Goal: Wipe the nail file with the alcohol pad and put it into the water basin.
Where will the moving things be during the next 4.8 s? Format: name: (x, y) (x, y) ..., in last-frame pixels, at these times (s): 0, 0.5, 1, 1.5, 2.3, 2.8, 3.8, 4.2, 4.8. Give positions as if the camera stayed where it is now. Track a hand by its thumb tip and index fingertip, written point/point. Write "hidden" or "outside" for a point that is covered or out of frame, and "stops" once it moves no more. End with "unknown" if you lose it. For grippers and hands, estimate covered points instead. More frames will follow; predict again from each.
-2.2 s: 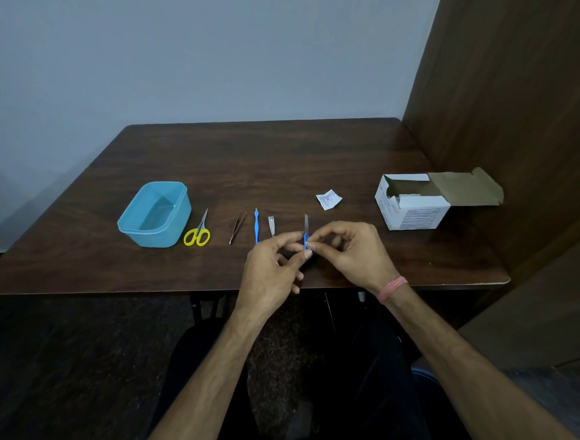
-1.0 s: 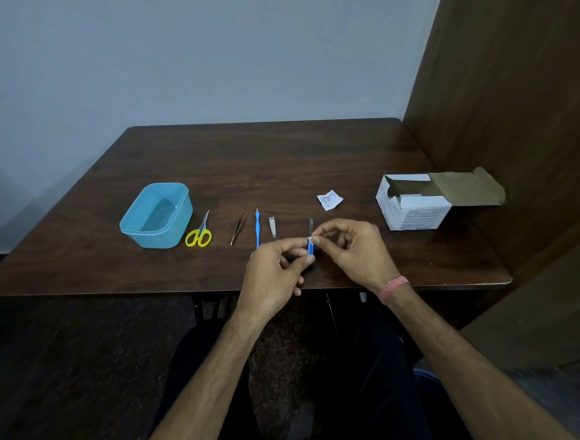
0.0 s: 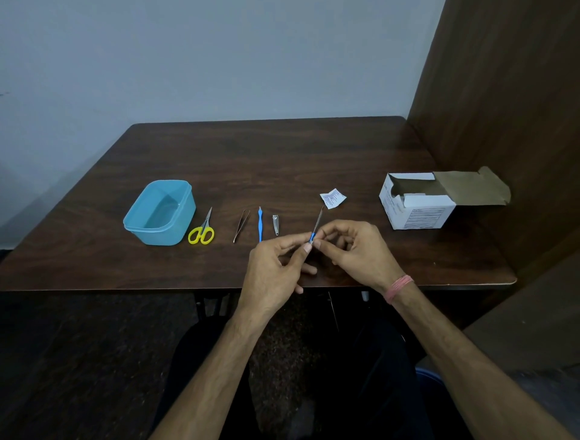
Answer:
small white alcohol pad: (314, 241) (313, 241) (315, 239) (312, 244) (315, 234) (316, 232) (311, 242) (312, 241) (325, 223)
right hand: (316, 243)/(317, 243) (317, 240)/(317, 241) (318, 240)/(318, 239) (316, 242)/(317, 244) (321, 235)/(322, 236) (323, 235)/(323, 234) (316, 243)/(317, 243) (318, 242)/(318, 241) (333, 227)/(333, 227)

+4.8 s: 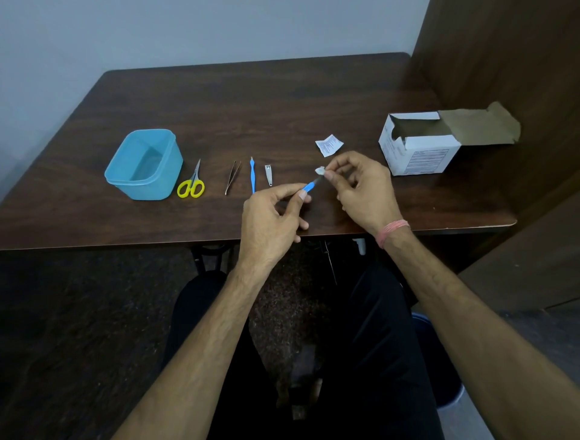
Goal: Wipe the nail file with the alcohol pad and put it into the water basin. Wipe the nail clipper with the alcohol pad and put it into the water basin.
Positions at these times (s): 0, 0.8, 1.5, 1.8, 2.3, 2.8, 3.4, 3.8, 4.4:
blue-handled nail file: (314, 182) (316, 185) (315, 187) (320, 186) (157, 143) (146, 160) (148, 166) stops
small white alcohol pad: (321, 171) (316, 174) (320, 171) (332, 165) (296, 171) (282, 181) (282, 181) (283, 181) (289, 176)
silver nail clipper: (269, 174) (269, 174) (269, 174) (269, 174) (269, 174) (269, 174) (269, 174) (269, 174) (281, 171)
left hand: (299, 192)/(307, 187) (313, 202)/(312, 200) (304, 201)/(307, 192) (305, 201)/(307, 195) (152, 160)/(146, 161) (128, 163)/(128, 160) (138, 147)/(135, 150) (270, 177)/(256, 173) (274, 174)/(275, 168)
right hand: (329, 174)/(329, 174) (321, 178)/(326, 176) (325, 172)/(327, 174) (336, 165)/(337, 166) (300, 172)/(303, 173) (288, 182)/(289, 184) (286, 180)/(288, 183) (288, 179)/(289, 182) (293, 174)/(295, 178)

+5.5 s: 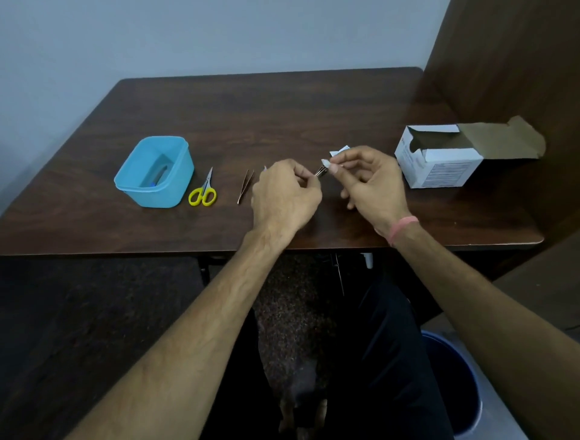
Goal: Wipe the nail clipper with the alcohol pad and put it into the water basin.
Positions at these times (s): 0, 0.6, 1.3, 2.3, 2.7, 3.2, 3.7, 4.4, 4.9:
left hand: (312, 177)/(311, 182) (325, 180)/(333, 179) (321, 180)/(330, 179) (317, 178)/(323, 176) stops

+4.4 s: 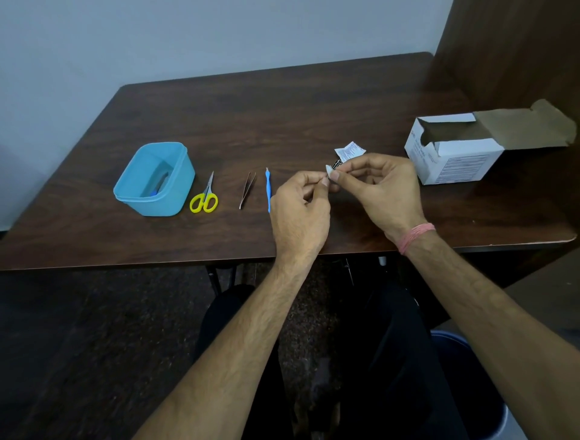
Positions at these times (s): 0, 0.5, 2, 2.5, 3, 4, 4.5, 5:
small white alcohol pad: (329, 170) (338, 164) (337, 174) (354, 162) (343, 164) (343, 168) (339, 171) (334, 174)
left hand: (321, 178)/(328, 178) (322, 181)/(330, 180) (321, 176)/(327, 185) (333, 174)/(339, 183) (319, 172)/(327, 183) (334, 182)/(343, 194) (326, 180)/(335, 187) (335, 184)/(341, 179)
right hand: (333, 174)/(338, 172) (341, 166)/(347, 168) (337, 174)/(328, 168) (347, 168)/(342, 166) (339, 175)/(352, 168) (339, 179)/(347, 169) (339, 178)/(345, 172) (337, 179)/(342, 175)

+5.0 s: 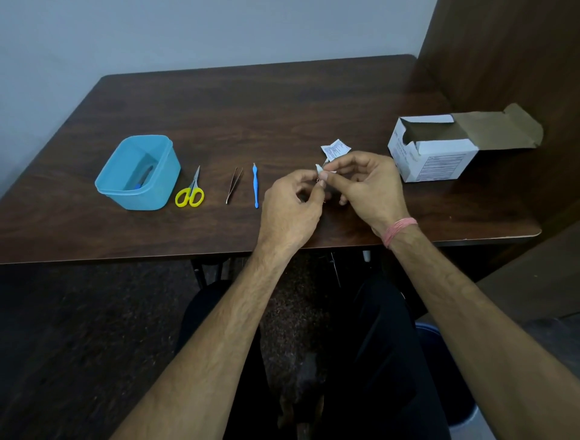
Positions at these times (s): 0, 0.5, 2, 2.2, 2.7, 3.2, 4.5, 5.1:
small white alcohol pad: (320, 170) (320, 170) (323, 165) (319, 174) (324, 166) (330, 162) (321, 164) (324, 168)
left hand: (321, 179)/(326, 175) (322, 185)/(329, 178) (321, 181)/(326, 177) (316, 178)/(322, 173) (323, 182)/(331, 176) (318, 181)/(321, 173) (314, 172)/(300, 171) (316, 170)/(299, 174)
right hand: (322, 175)/(328, 171) (322, 175)/(327, 175) (325, 168)/(332, 168) (322, 177)/(328, 175) (326, 169)/(332, 170) (334, 167)/(337, 164) (324, 174)/(320, 170) (327, 175)/(324, 172)

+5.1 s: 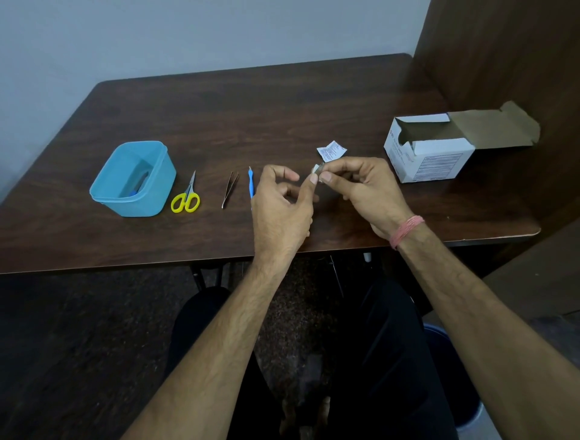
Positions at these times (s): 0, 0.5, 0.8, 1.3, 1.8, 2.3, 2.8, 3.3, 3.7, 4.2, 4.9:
silver nail clipper: (314, 171) (319, 169) (319, 169) (313, 164) (311, 179) (306, 172) (310, 178) (313, 178) (312, 178) (313, 179) (313, 185)
left hand: (311, 173)/(294, 177) (312, 174)/(292, 177) (313, 175)/(290, 178) (303, 170)/(293, 178) (316, 181)/(313, 171) (302, 179)/(303, 172) (306, 184)/(313, 176) (307, 186)/(314, 176) (308, 186)/(311, 174) (309, 187)/(314, 176) (308, 191)/(316, 178)
right hand: (323, 178)/(320, 175) (326, 175)/(323, 172) (328, 173)/(324, 169) (326, 167)/(324, 165) (323, 171)/(323, 172) (331, 168)/(332, 166) (326, 179)/(316, 173) (332, 170)/(320, 164) (326, 184)/(315, 174) (331, 177)/(322, 172) (327, 184)/(320, 177)

